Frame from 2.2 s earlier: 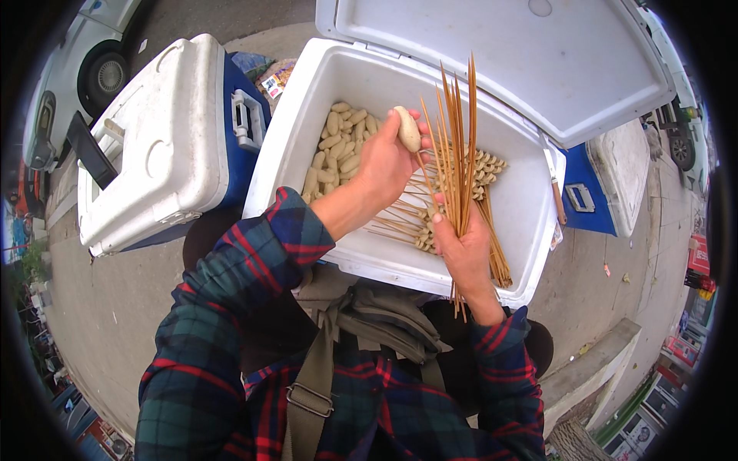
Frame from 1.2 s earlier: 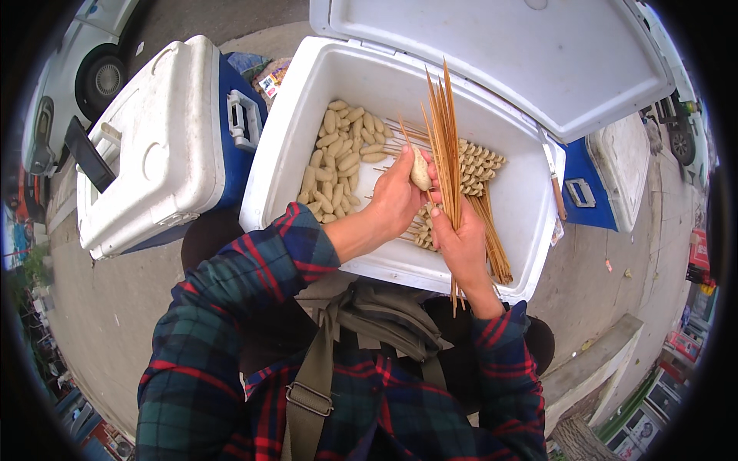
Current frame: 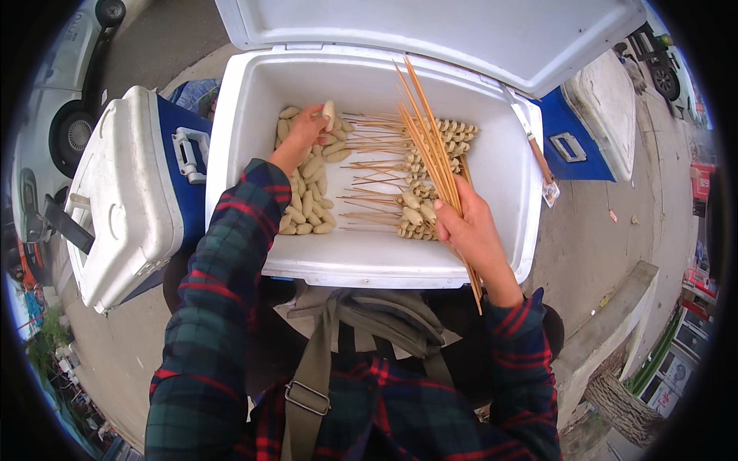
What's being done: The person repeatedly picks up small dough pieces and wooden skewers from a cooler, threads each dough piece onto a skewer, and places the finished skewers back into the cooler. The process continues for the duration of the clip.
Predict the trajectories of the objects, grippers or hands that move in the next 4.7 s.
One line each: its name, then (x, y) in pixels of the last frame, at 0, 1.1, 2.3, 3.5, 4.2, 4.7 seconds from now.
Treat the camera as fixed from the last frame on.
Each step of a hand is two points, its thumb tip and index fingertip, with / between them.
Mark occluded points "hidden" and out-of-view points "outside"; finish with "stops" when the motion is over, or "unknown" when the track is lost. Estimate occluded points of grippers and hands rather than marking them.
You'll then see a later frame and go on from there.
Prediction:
bundle of wooden skewers: (443, 179) (412, 182) (409, 182) (441, 186) (451, 166) (424, 180)
oblong dough piece: (329, 115) (321, 95) (329, 115) (441, 210) (442, 213) hidden
wooden skewer: hidden (373, 173) (376, 183) (465, 245) hidden hidden
left hand: (324, 115)/(325, 109) (301, 85)/(329, 80) (310, 103)/(337, 102) (319, 133)/(320, 130) (319, 129)/(316, 127) (348, 127)/(365, 120)
right hand: (437, 201)/(434, 184) (400, 221)/(394, 200) (399, 223)/(393, 204) (454, 212)/(458, 204) (451, 195)/(442, 182) (411, 215)/(410, 192)

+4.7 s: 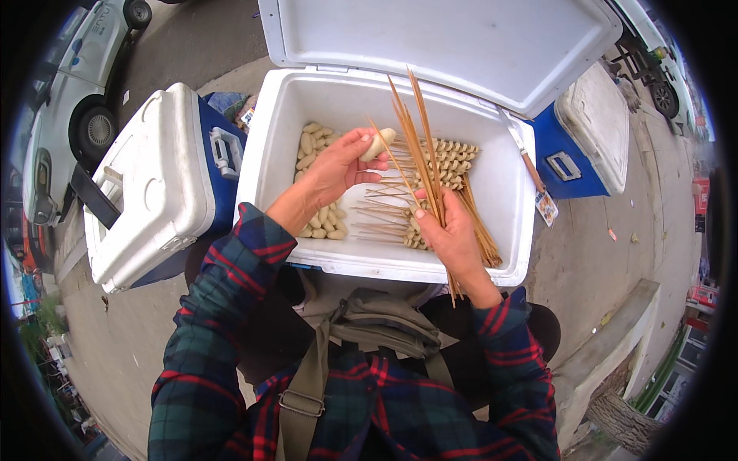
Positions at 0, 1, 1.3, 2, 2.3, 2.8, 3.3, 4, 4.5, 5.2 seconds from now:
bundle of wooden skewers: (430, 182) (418, 185) (418, 186) (415, 184) (417, 185) (453, 160) (462, 159) (368, 182) (314, 336) (408, 203)
oblong dough piece: (377, 144) (343, 114) (347, 116) (365, 132) (374, 141) (431, 152) (450, 211) stops
wooden skewer: (405, 180) (386, 178) (388, 181) (392, 188) (396, 194) (446, 183) hidden hidden hidden hidden
left hand: (368, 138)/(382, 134) (325, 102)/(341, 96) (329, 103)/(344, 98) (349, 121)/(365, 117) (361, 130)/(377, 126) (357, 128)/(367, 126) (318, 115)/(361, 107) (345, 135)/(380, 134) (332, 141)/(334, 133) (342, 122)/(346, 122)
right hand: (419, 211)/(418, 193) (411, 224)/(406, 204) (410, 224)/(406, 205) (405, 220)/(403, 199) (403, 214)/(401, 194) (443, 194)/(442, 189) (455, 193)/(457, 193) (370, 220)/(380, 217) (367, 357)/(346, 355) (405, 216)/(389, 205)

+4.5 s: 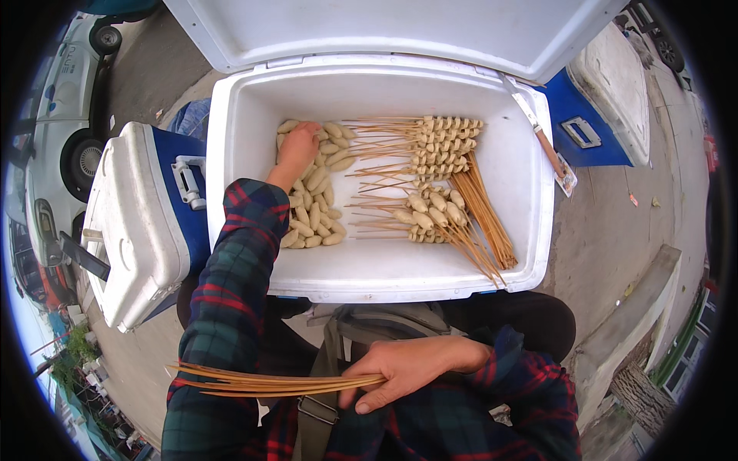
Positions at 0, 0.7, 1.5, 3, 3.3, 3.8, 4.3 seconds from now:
bundle of wooden skewers: (300, 385) (395, 219) (394, 200) (393, 176) (392, 187) (435, 184) (431, 191)
oblong dough piece: hidden (324, 121) (317, 125) (367, 161) (350, 146) (407, 173) (415, 205)
wooden skewer: hidden hidden (359, 201) (374, 198) (368, 195) (430, 203) (439, 254)
left hand: (313, 134)/(315, 125) (314, 117)/(321, 115) (288, 116)/(313, 111) (340, 151)/(374, 150) (327, 140)/(361, 134) (314, 129)/(319, 124) (296, 143)/(292, 132)
right hand: (354, 406)/(337, 396) (392, 237)/(372, 221) (385, 237)/(381, 217) (379, 203)/(380, 186) (385, 219)/(387, 212) (440, 210)/(444, 205) (449, 220)/(460, 222)

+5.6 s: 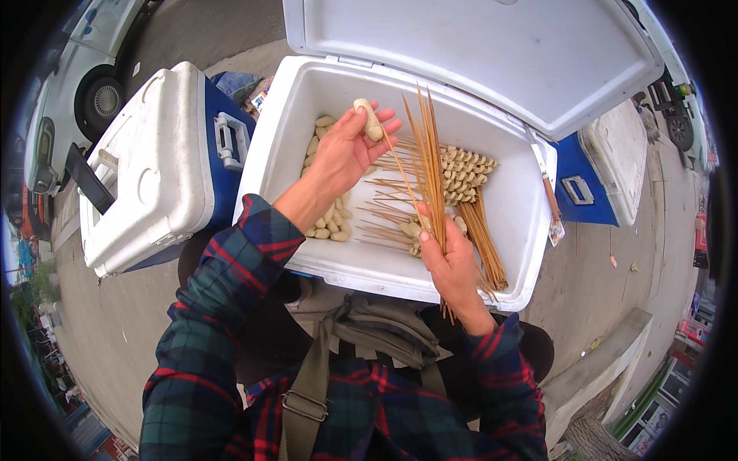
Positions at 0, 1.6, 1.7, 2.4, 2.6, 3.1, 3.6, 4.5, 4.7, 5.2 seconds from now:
bundle of wooden skewers: (435, 198) (423, 208) (423, 208) (467, 187) (469, 209) (477, 207) (482, 212) (414, 206) (414, 206) (416, 199)
oblong dough piece: (369, 119) (374, 138) (374, 138) (438, 165) (456, 198) (462, 226) hidden hidden hidden hidden
oblong dough piece: hidden hidden hidden hidden hidden hidden (336, 152) (357, 133) (360, 135) (369, 145)
wooden skewer: (407, 184) (401, 198) (401, 198) (455, 197) (468, 226) hidden hidden hidden hidden hidden
left hand: (358, 107)/(378, 107) (356, 119)/(379, 127) (356, 120)/(379, 128) (383, 145)/(388, 147) (322, 155)/(322, 148) (319, 152)/(322, 146) (328, 159)/(337, 146) (341, 119)/(361, 120) (343, 118)/(363, 119) (350, 130)/(369, 133)
right hand: (424, 234)/(423, 204) (417, 242)/(413, 218) (417, 242)/(414, 219) (461, 214)/(458, 200) (479, 231)/(479, 225) (480, 226)/(485, 232) (478, 208)/(469, 191) (397, 235)/(397, 212) (396, 232)/(395, 211) (395, 223)/(394, 205)

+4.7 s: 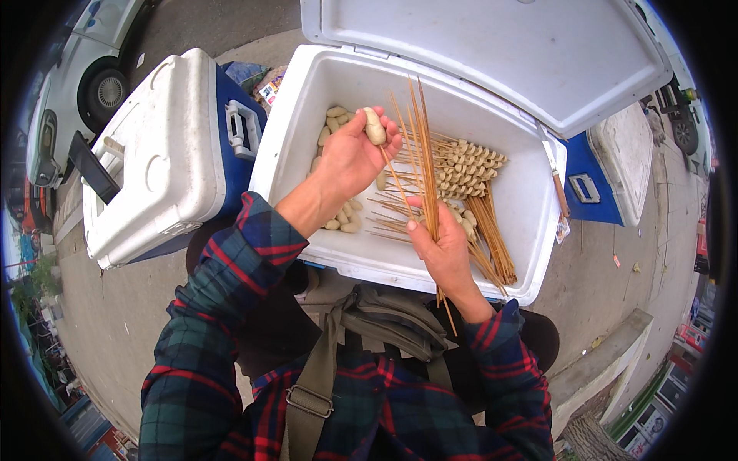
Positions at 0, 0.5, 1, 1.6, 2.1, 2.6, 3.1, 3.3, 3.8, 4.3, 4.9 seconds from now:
bundle of wooden skewers: (429, 198) (431, 191) (436, 178) (445, 187) (485, 217) (488, 224) (475, 207) (464, 197) (440, 203) (439, 199) (440, 194)
oblong dough piece: (374, 126) (383, 136) (408, 156) (412, 131) (472, 213) (465, 210) hidden hidden hidden hidden hidden
oblong dough piece: hidden hidden hidden hidden hidden hidden (395, 128) (381, 113) (364, 98) (373, 109) (397, 129)
wooden skewer: (400, 191) (406, 189) (415, 187) (416, 180) (486, 246) hidden hidden hidden hidden hidden hidden
wooden skewer: hidden hidden hidden hidden hidden hidden (451, 178) (428, 178) (409, 185) (410, 188) (418, 192)
left hand: (358, 108)/(380, 110) (366, 120)/(386, 124) (391, 142)/(417, 150) (389, 122)/(418, 129) (388, 176)/(390, 174) (375, 176)/(370, 174) (387, 118)/(402, 114) (367, 90)/(393, 92) (344, 83)/(366, 82) (355, 93)/(375, 94) (380, 113)/(402, 120)
right hand: (411, 224)/(410, 203) (411, 214)/(409, 196) (415, 195)/(418, 179) (423, 207)/(419, 202) (489, 237)/(494, 237) (493, 237)/(497, 238) (456, 231)/(457, 199) (443, 234)/(442, 209) (430, 240)/(426, 213) (426, 238)/(423, 211) (428, 230)/(427, 201)

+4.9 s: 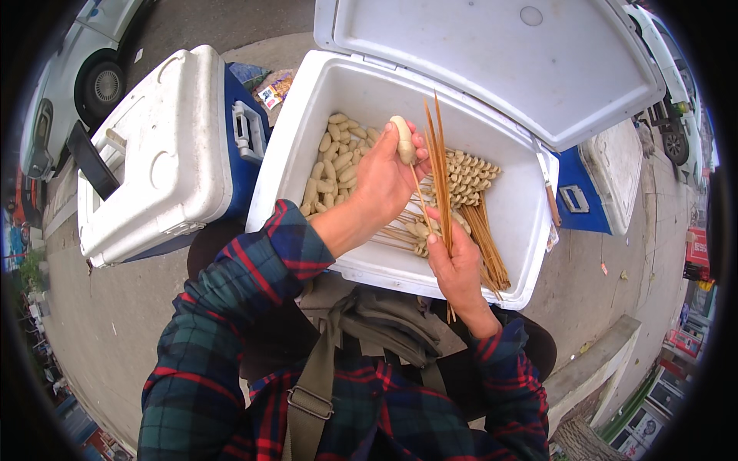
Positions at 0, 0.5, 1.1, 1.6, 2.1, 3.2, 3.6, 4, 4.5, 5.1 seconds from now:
bundle of wooden skewers: (443, 203) (474, 198) (458, 204) (462, 214) (444, 211) (450, 198) (470, 200) (459, 240) (467, 218) (437, 222)
oblong dough piece: (404, 139) (455, 180) (447, 222) hidden hidden hidden hidden hidden hidden hidden
oblong dough piece: hidden hidden hidden (377, 128) (380, 122) (424, 177) (430, 163) (439, 224) hidden hidden
oblong dough piece: hidden hidden hidden hidden hidden hidden hidden hidden (376, 132) (364, 116)
wooden skewer: (422, 201) (465, 206) hidden hidden hidden hidden hidden hidden hidden hidden
wooden skewer: hidden hidden hidden (432, 198) (414, 197) (432, 209) (452, 202) (461, 266) hidden hidden
left hand: (389, 123)/(410, 131) (394, 159)/(394, 157) (362, 166)/(361, 149) (366, 109)/(390, 113) (362, 104)/(386, 107) (410, 162)/(440, 174) (385, 141)/(386, 141) (340, 159)/(339, 151) (370, 125)/(378, 128) (346, 101)/(371, 102)
right hand: (430, 237)/(430, 209) (470, 214)/(468, 208) (462, 222)/(463, 229) (441, 238)/(437, 208) (429, 240)/(428, 214) (434, 217)/(435, 200) (465, 219)/(463, 219) (464, 249)/(472, 255) (461, 232)/(454, 206) (429, 249)/(425, 226)

